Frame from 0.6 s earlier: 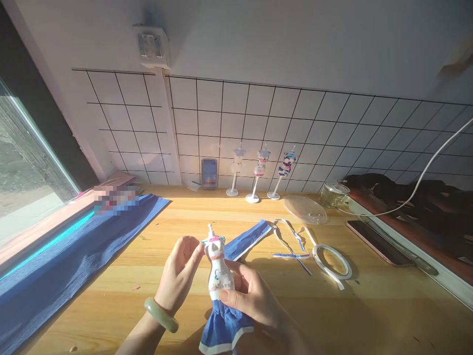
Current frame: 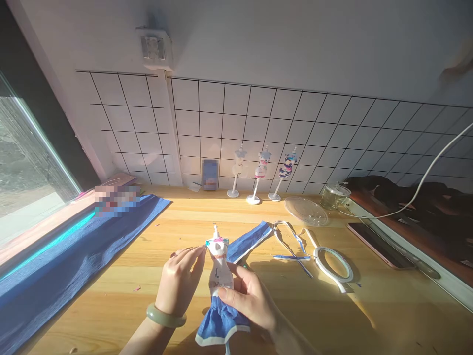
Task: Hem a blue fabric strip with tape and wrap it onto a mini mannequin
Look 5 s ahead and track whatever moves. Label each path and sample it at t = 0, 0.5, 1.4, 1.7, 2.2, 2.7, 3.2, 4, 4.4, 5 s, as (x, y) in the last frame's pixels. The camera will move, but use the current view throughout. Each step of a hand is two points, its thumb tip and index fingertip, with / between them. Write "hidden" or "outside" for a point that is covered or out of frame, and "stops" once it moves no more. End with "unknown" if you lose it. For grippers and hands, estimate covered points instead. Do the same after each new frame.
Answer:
left hand: (204, 255)/(208, 252) (202, 255)/(205, 255) (202, 254)/(205, 255) (200, 253)/(201, 263) (198, 249)/(201, 258) (198, 252)/(201, 254) (197, 247)/(200, 253) (199, 248)/(200, 252) (202, 248)/(204, 250) (206, 251)/(207, 263)
right hand: (221, 290)/(213, 268) (220, 291)/(210, 272) (220, 288)/(213, 279) (219, 295)/(212, 289) (227, 289)/(213, 282) (222, 296)/(210, 284) (223, 291)/(210, 271) (223, 292)/(209, 273) (219, 289)/(212, 267) (220, 298)/(220, 265)

